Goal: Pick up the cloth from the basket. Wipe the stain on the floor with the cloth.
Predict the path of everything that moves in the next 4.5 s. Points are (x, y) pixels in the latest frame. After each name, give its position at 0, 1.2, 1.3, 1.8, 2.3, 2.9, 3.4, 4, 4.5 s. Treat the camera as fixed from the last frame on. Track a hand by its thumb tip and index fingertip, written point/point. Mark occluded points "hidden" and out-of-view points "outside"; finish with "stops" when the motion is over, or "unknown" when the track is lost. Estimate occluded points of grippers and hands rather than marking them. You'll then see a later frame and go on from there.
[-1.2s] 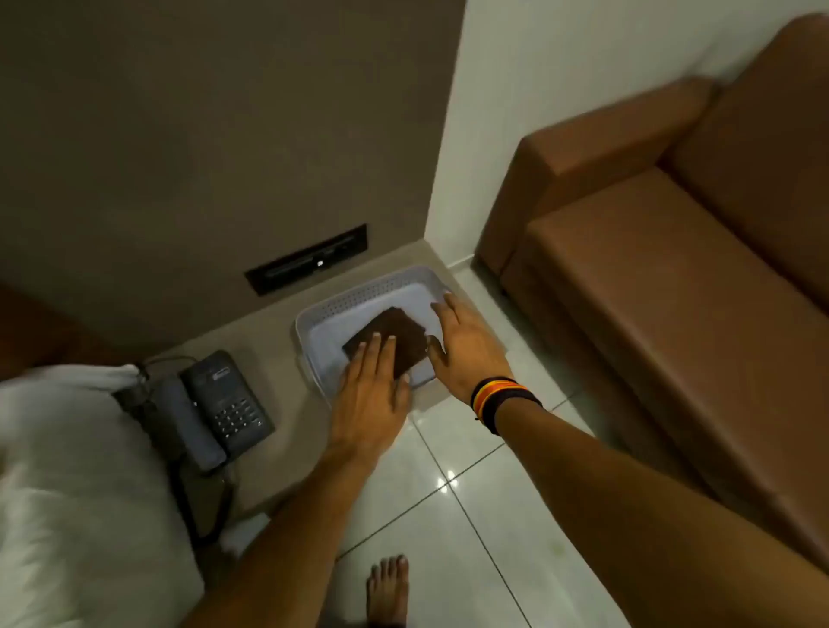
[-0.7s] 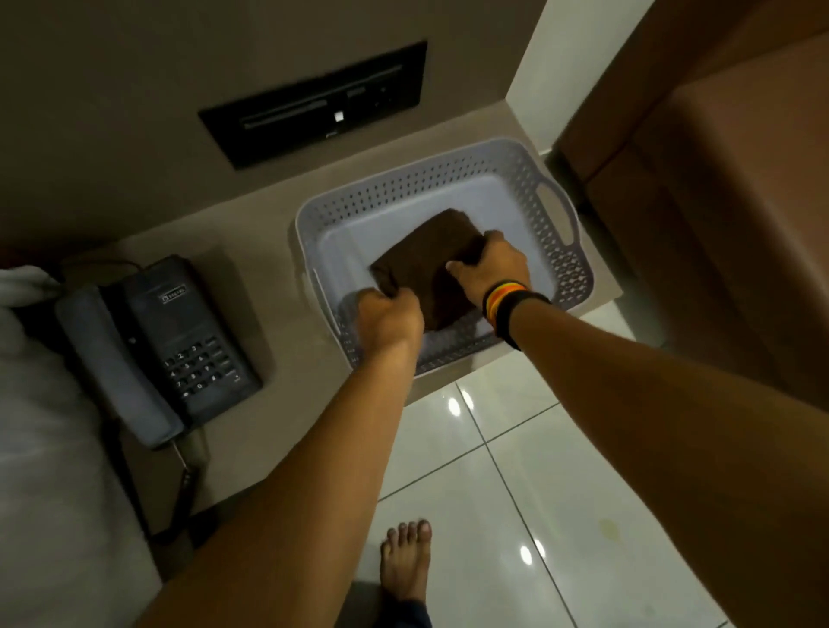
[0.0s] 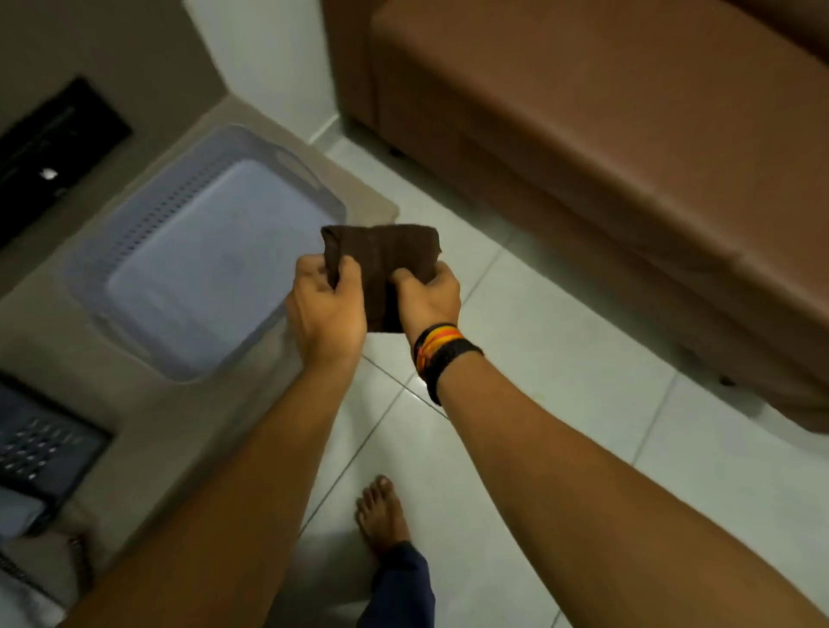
dark brown folded cloth: (381, 272) (600, 534) (601, 531) (589, 525) (578, 496) (599, 474) (606, 443) (629, 429) (561, 481)
left hand: (348, 259)/(342, 265) (545, 505)/(503, 434) (544, 510)/(501, 433) (544, 514)/(502, 435) (547, 516)/(507, 434) (537, 516)/(505, 434) (535, 514)/(502, 435) (536, 512)/(501, 433) (508, 473)/(475, 400)
right hand: (398, 276)/(403, 266) (590, 521)/(625, 532) (593, 507)/(628, 525) (577, 513)/(599, 501) (563, 487)/(580, 468) (588, 469)/(600, 449) (595, 439)/(608, 419) (618, 418)/(637, 407) (547, 473)/(569, 463)

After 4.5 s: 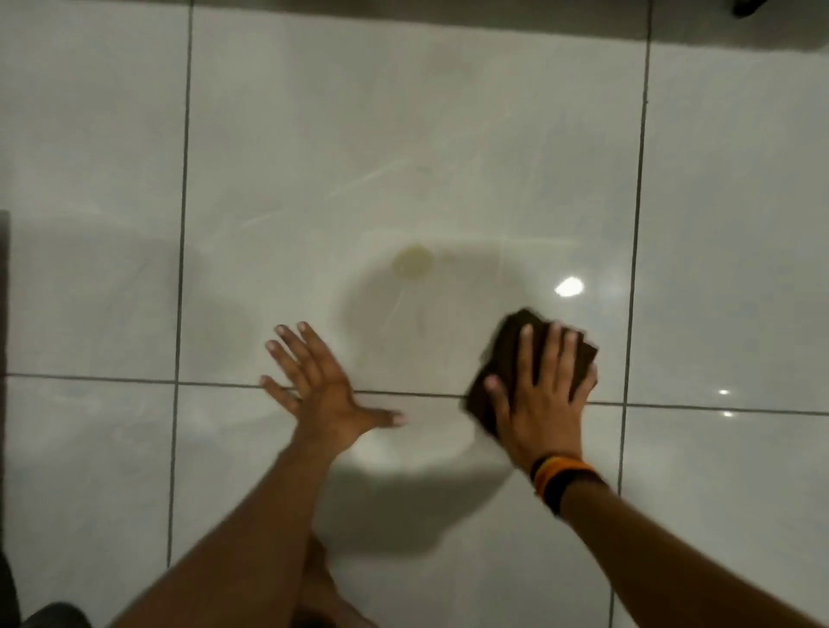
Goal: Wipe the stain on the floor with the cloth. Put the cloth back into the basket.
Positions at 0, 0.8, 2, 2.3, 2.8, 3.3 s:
dark brown folded cloth: (528, 373) (453, 217) (336, 390) (464, 282) (459, 509) hidden
left hand: (420, 426)/(309, 332) (396, 435)/(300, 327) (299, 475)/(238, 340) (295, 450)/(236, 338) (436, 499)/(371, 453) unknown
right hand: (497, 377)/(531, 334) (413, 203)/(455, 165) (291, 412)/(312, 354) (424, 271)/(463, 228) (437, 500)/(439, 482) unknown

